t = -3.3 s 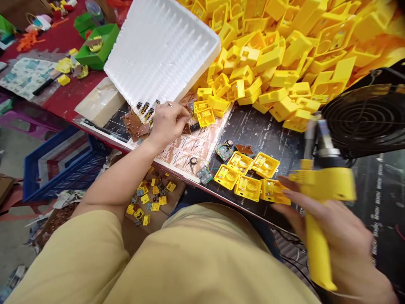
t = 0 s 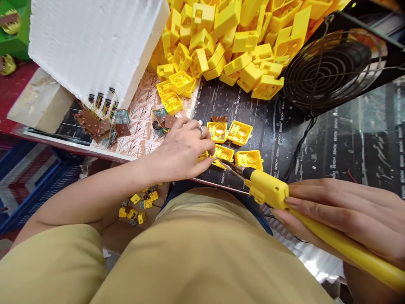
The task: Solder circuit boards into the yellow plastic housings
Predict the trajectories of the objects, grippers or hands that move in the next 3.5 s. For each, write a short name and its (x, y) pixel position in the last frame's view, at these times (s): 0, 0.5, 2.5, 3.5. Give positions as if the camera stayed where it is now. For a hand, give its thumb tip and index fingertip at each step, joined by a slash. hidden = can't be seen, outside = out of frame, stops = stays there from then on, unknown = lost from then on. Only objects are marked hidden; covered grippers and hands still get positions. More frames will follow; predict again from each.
yellow soldering gun: (282, 198) (292, 191) (312, 182) (314, 193)
left hand: (210, 152)/(205, 154) (211, 147)/(207, 150) (207, 142)/(195, 144) (208, 155)/(204, 161)
right hand: (270, 207)/(287, 209) (284, 199)/(299, 202) (299, 194)/(318, 169) (312, 192)/(364, 161)

